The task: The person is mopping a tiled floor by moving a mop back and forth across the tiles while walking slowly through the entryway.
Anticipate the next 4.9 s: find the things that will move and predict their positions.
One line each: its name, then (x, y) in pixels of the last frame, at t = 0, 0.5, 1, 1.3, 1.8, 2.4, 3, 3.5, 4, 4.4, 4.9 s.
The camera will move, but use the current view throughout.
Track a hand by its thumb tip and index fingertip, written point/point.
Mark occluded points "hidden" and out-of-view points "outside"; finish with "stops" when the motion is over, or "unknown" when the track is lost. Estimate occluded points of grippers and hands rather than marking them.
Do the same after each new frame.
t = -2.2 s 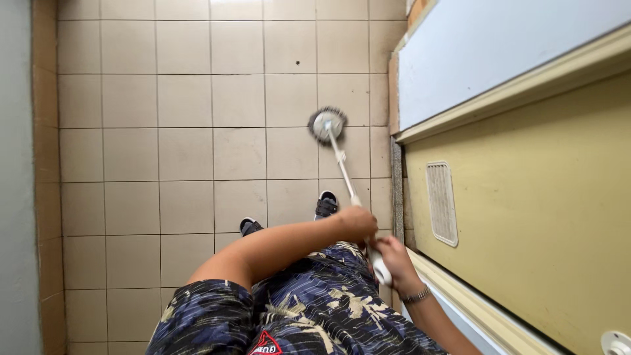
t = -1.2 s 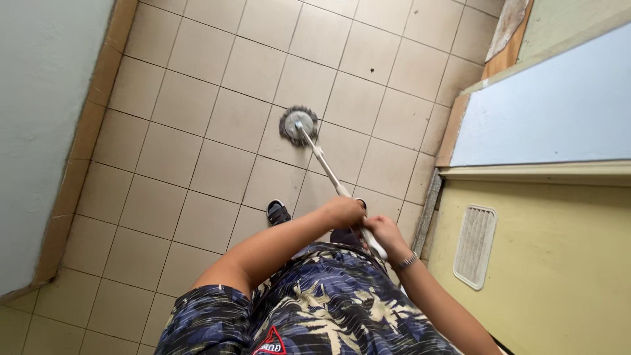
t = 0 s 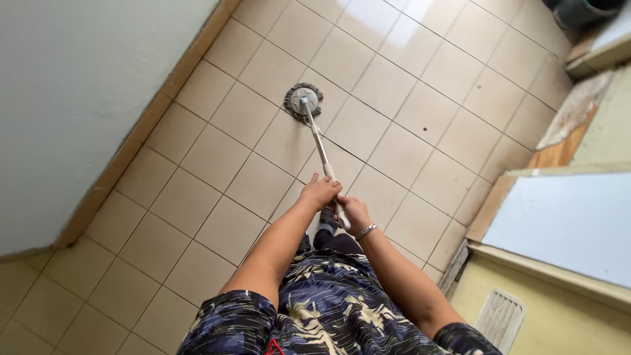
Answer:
spin mop with round gray head and white handle: (319, 145) (323, 175) (285, 135) (268, 145) (223, 99) (208, 98) (242, 155) (219, 139) (237, 139) (242, 168) (278, 147)
left hand: (335, 196)/(345, 185) (362, 230)/(361, 220) (321, 179)/(320, 179) (313, 192)/(311, 185) (264, 148)/(266, 142) (250, 143)/(254, 134) (293, 191)/(292, 191) (272, 187)/(272, 186) (256, 195)/(262, 191) (244, 237)/(255, 233) (266, 205)/(281, 201)
right hand: (341, 195)/(335, 201) (372, 218)/(367, 227) (327, 176)/(322, 187) (316, 178)/(312, 190) (258, 141)/(252, 152) (249, 135)/(245, 146) (295, 182)/(298, 190) (268, 179)/(269, 191) (257, 193)/(252, 201) (248, 236)/(239, 242) (268, 206)/(262, 208)

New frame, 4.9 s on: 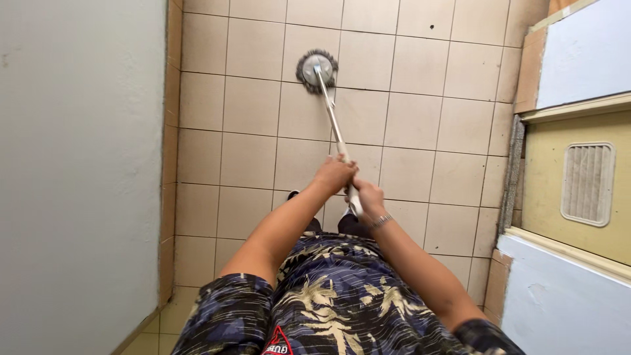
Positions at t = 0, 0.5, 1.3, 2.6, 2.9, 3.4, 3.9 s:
spin mop with round gray head and white handle: (332, 118) (393, 188) (406, 181) (405, 157) (420, 125) (467, 216) (456, 140)
left hand: (346, 178)/(357, 168) (418, 253)/(425, 251) (424, 251)/(435, 251) (398, 228)/(404, 228) (406, 196)/(421, 190) (462, 290)/(476, 289) (440, 209)/(457, 200)
right hand: (355, 177)/(349, 183) (439, 256)/(431, 258) (441, 256)/(434, 262) (404, 244)/(422, 226) (419, 210)/(431, 194) (493, 305)/(497, 290) (464, 221)/(470, 207)

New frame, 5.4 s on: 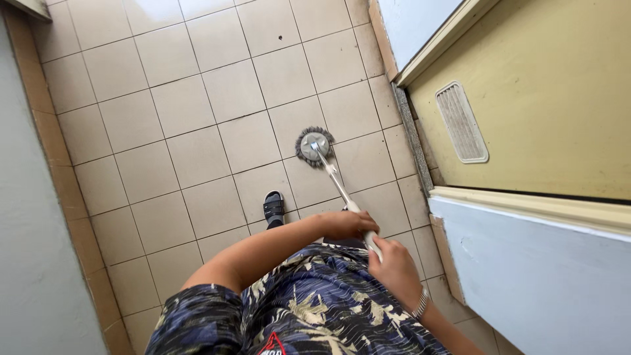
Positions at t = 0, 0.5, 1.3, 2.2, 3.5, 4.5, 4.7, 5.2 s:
spin mop with round gray head and white handle: (338, 183) (347, 159) (340, 120) (364, 113) (431, 205) (358, 207) (330, 179) (338, 244)
left hand: (360, 241)/(376, 232) (377, 230)/(388, 216) (362, 194)/(376, 179) (378, 188)/(391, 168) (470, 281)/(478, 265) (408, 264)/(410, 249) (373, 235)/(377, 215) (398, 294)/(396, 277)
right hand: (371, 252)/(376, 237) (387, 234)/(387, 215) (368, 196)/(373, 181) (385, 186)/(388, 177) (487, 286)/(486, 271) (415, 267)/(415, 256) (374, 240)/(375, 224) (405, 304)/(402, 282)

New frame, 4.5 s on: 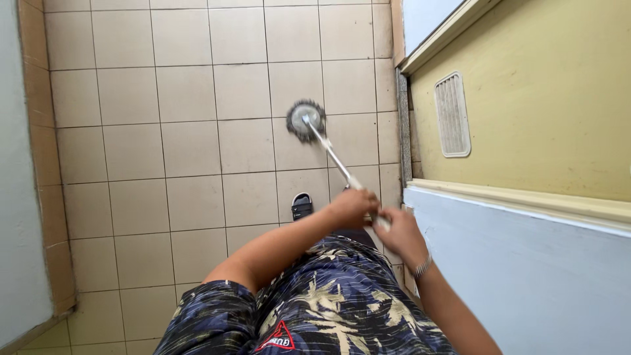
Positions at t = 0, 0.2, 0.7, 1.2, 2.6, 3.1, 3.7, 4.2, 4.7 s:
spin mop with round gray head and white handle: (335, 159) (314, 128) (307, 189) (284, 151) (395, 219) (401, 183) (400, 180) (373, 230) (300, 191)
left hand: (371, 224)/(376, 211) (343, 195)/(352, 176) (354, 249)/(356, 233) (330, 206)/(333, 199) (416, 292)/(432, 290) (410, 256)/(425, 246) (401, 249)/(411, 235) (409, 296)/(410, 278) (334, 241)/(339, 227)
right hand: (376, 225)/(379, 217) (343, 195)/(347, 181) (358, 254)/(361, 236) (333, 213)/(332, 200) (429, 296)/(421, 300) (419, 265)/(426, 249) (412, 271)/(414, 238) (434, 321)/(421, 284) (345, 267)/(335, 237)

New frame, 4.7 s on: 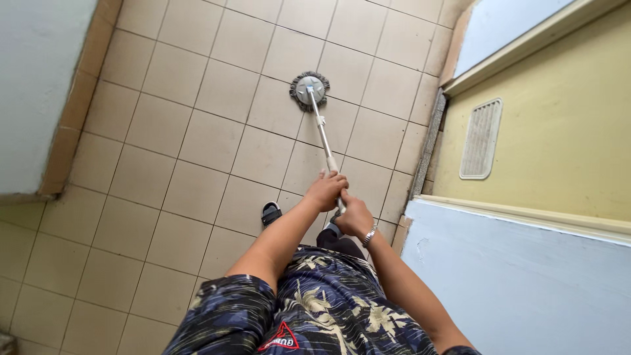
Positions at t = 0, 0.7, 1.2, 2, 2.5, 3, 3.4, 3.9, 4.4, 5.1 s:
spin mop with round gray head and white handle: (323, 135) (258, 124) (248, 165) (237, 143) (197, 118) (144, 121) (105, 131) (71, 110) (82, 114) (97, 134)
left hand: (336, 198)/(345, 186) (287, 184)/(291, 169) (294, 214)/(294, 206) (288, 183)/(285, 178) (253, 164)/(249, 153) (209, 156)/(205, 150) (173, 169)/(163, 159) (143, 143)/(138, 132) (153, 138)/(149, 127) (157, 184)/(163, 179)
right hand: (341, 217)/(341, 188) (280, 200)/(279, 175) (281, 233)/(281, 213) (289, 189)/(286, 181) (251, 168)/(250, 164) (192, 165)/(190, 156) (156, 179)/(157, 164) (119, 152)/(118, 141) (137, 139)/(132, 127) (126, 191)/(131, 166)

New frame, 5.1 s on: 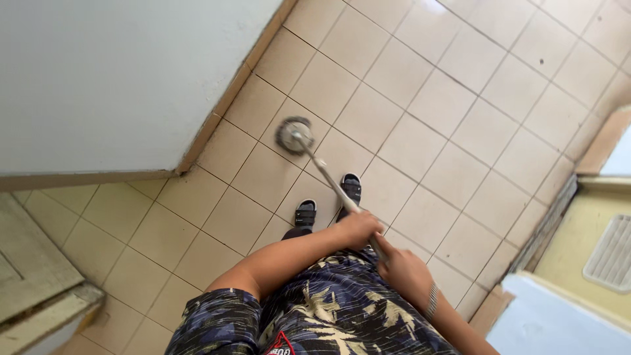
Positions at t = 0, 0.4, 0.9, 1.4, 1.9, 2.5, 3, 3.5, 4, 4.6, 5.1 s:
spin mop with round gray head and white handle: (330, 178) (342, 169) (372, 236) (402, 198) (406, 267) (425, 266) (430, 231) (435, 289) (438, 209) (435, 248) (460, 269)
left hand: (367, 239)/(375, 237) (356, 232)/(359, 232) (371, 314)/(390, 312) (379, 256)/(394, 246) (385, 329)/(399, 324) (399, 327)/(404, 320) (395, 280)/(411, 272) outside/(418, 350) (394, 259)/(414, 254) (396, 301)/(417, 303) (421, 334)/(438, 334)
right hand: (383, 263)/(378, 232) (347, 255)/(358, 232) (380, 332)/(397, 311) (385, 276)/(397, 263) (400, 351)/(411, 333) (421, 349)/(429, 335) (408, 296)/(419, 286) outside (413, 279)/(423, 268) (414, 320)/(423, 311) outside/(452, 346)

